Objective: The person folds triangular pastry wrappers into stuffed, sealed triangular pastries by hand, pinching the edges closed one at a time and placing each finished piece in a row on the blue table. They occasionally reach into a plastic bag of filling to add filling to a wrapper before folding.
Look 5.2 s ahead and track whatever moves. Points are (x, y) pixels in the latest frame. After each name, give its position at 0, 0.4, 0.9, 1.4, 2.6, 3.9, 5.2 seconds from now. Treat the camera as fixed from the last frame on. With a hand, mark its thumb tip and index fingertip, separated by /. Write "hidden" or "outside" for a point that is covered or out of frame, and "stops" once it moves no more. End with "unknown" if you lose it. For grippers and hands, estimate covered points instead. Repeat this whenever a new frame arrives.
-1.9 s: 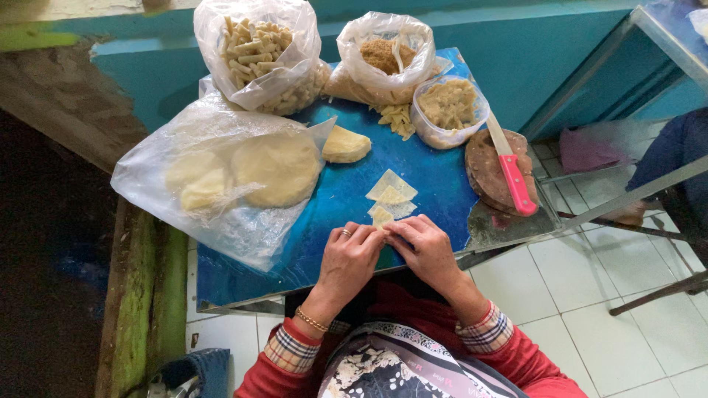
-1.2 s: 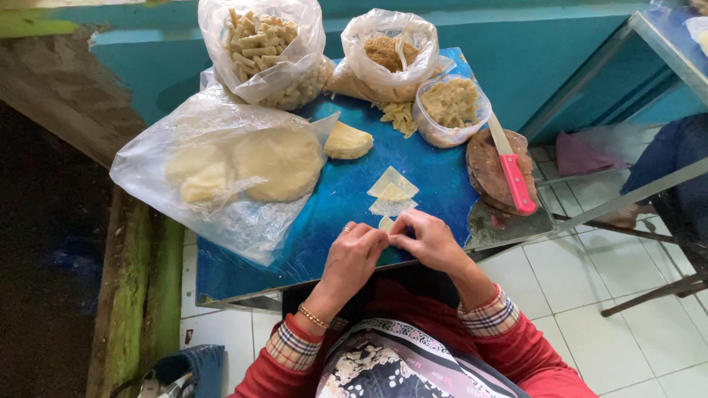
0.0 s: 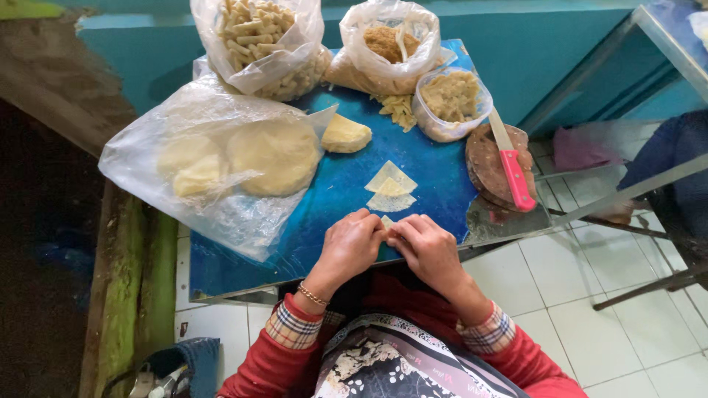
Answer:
thin triangular pastry wrapper: (386, 223) (384, 222) (390, 223) (379, 206) hidden hidden hidden
left hand: (384, 231)/(378, 233) (383, 235)/(384, 231) (382, 232)/(387, 220) (366, 218)/(370, 210) (381, 236)/(382, 212) (380, 210)/(374, 212) (386, 216)/(387, 210)
right hand: (390, 239)/(396, 233) (393, 234)/(391, 228) (397, 226)/(393, 212) (384, 205)/(381, 193) (406, 103)/(406, 99) (394, 204)/(395, 197) (458, 129)/(459, 119)

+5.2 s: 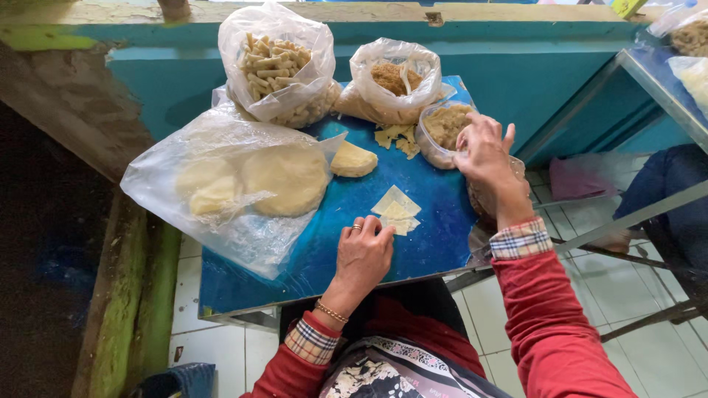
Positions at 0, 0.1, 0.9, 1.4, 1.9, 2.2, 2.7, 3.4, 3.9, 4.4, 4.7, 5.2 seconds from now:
small pale plastic spoon: (406, 80) (406, 80) (406, 80) (406, 80) (406, 80) (406, 80) (404, 73) (414, 79) (411, 81) (415, 82) (419, 117) (410, 214)
right hand: (458, 157)/(459, 148) (461, 152)/(459, 142) (410, 219)/(389, 204) (419, 192)/(408, 179) (448, 163)/(478, 132) (427, 195)/(446, 173) (403, 76)/(414, 65) (427, 61)/(428, 61) (426, 75)/(427, 81) (427, 70)/(429, 73) (444, 118)/(438, 120) (427, 212)/(424, 210)

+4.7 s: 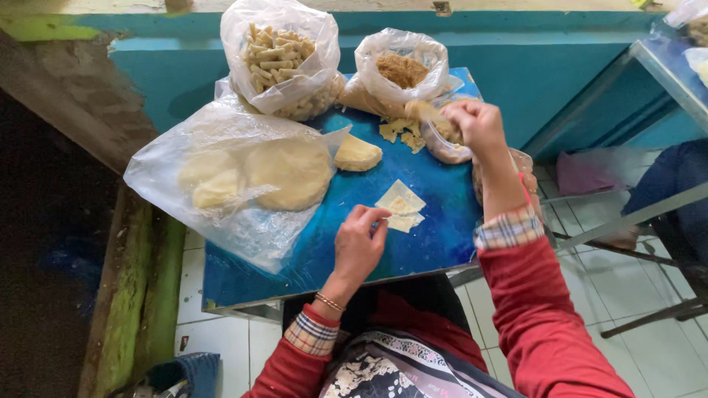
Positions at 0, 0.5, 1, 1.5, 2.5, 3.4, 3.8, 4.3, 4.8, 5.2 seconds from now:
small pale plastic spoon: (425, 111) (414, 209) (414, 212) (431, 163) (411, 73) stops
left hand: (386, 222)/(388, 216) (389, 235)/(402, 218) (391, 238)/(406, 222) (380, 224)/(382, 220) (380, 221)/(374, 218) (380, 218)/(373, 211) (383, 219)/(377, 218) (389, 229)/(388, 218) (390, 235)/(389, 231) (393, 230)/(391, 230)
right hand: (451, 112)/(445, 114) (432, 207)/(428, 205) (429, 207)/(427, 205) (461, 160)/(454, 162) (412, 221)/(419, 217) (406, 222)/(411, 211) (405, 223)/(407, 213) (400, 236)/(397, 218) (399, 232)/(401, 229) (400, 232)/(404, 228)

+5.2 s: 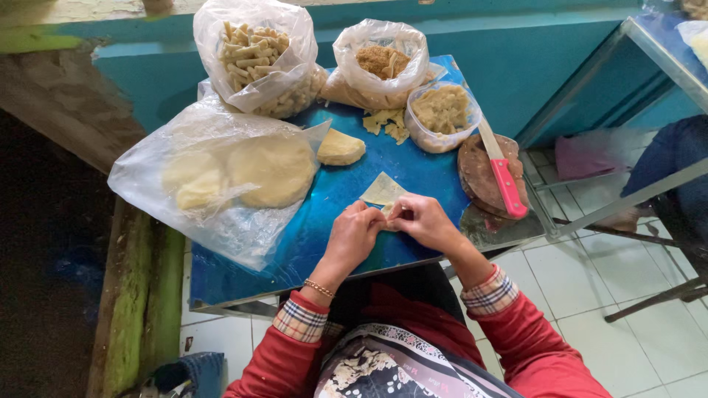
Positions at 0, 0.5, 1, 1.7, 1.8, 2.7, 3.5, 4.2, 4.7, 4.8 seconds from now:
small pale plastic spoon: (392, 63) (392, 63) (392, 63) (392, 63) (392, 63) (392, 63) (410, 68) (399, 172) (392, 186) (391, 185)
left hand: (382, 222)/(380, 223) (386, 231)/(380, 231) (389, 235)/(384, 236) (389, 229)/(383, 231) (390, 240)/(388, 229) (365, 212)/(369, 203) (392, 234)/(387, 207) (377, 218)/(378, 188) (377, 207)/(387, 193) (380, 209)/(390, 193)
right hand: (390, 225)/(394, 220) (392, 234)/(395, 229) (395, 242)/(398, 235) (394, 235)/(397, 228) (396, 232)/(397, 225) (394, 210)/(388, 199) (412, 56)/(416, 58) (416, 164)/(413, 166) (410, 186)/(404, 178) (409, 186)/(401, 179)

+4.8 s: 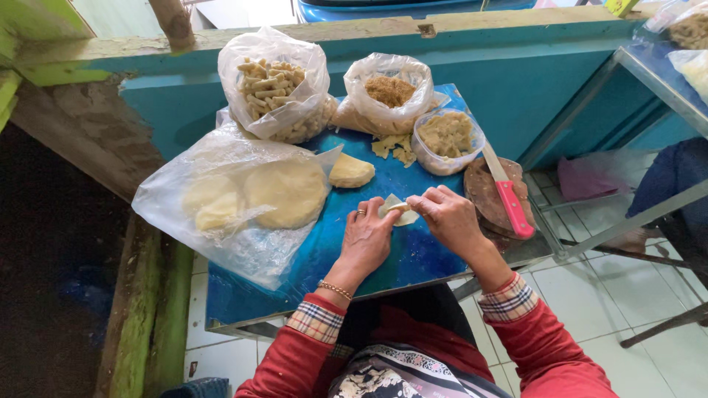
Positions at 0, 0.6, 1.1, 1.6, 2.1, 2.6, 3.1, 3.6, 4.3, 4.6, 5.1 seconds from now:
thin triangular pastry wrapper: (398, 211) (398, 211) (395, 211) (397, 211) (394, 211) (393, 206) (392, 203) (392, 202) (391, 202) (393, 202) (391, 173)
small pale plastic spoon: (399, 207) (405, 86) (397, 94) stops
left hand: (389, 229)/(399, 214) (377, 226)/(380, 225) (384, 218)/(378, 217) (387, 215)/(382, 209) (390, 213)/(388, 209) (389, 209)/(388, 208) (388, 202)/(382, 195) (389, 202)/(386, 203) (390, 208)/(386, 207) (389, 203)/(389, 204) (368, 202)/(374, 192)
right hand: (417, 207)/(409, 200) (414, 70)/(413, 69) (416, 217)/(425, 209) (403, 212)/(414, 201) (400, 216)/(406, 213) (396, 214)/(400, 210) (395, 217)/(399, 211) (395, 215)/(401, 209) (398, 208)/(400, 207) (402, 210)/(399, 199) (401, 168)/(393, 160)

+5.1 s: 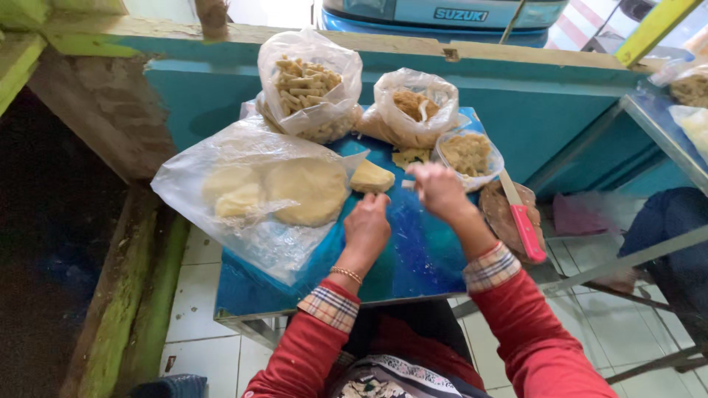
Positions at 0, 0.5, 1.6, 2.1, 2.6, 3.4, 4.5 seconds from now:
small stack of triangular wrappers: (372, 176) (372, 176) (385, 150) (414, 177) (372, 225) (375, 234) (365, 224)
torn pastry wrapper scrap: hidden hidden hidden hidden (376, 180) (397, 154) hidden
left hand: (380, 210)/(386, 201) (383, 227)/(384, 222) (370, 206)/(369, 185) (385, 183)/(380, 170) (355, 215)/(359, 212) (362, 228)/(357, 205) (344, 221)/(345, 204)
right hand: (415, 181)/(408, 172) (380, 165)/(380, 160) (388, 141)/(385, 140) (429, 167)/(420, 166) (373, 185)/(374, 172) (397, 144)/(398, 139) (403, 242)/(406, 234)

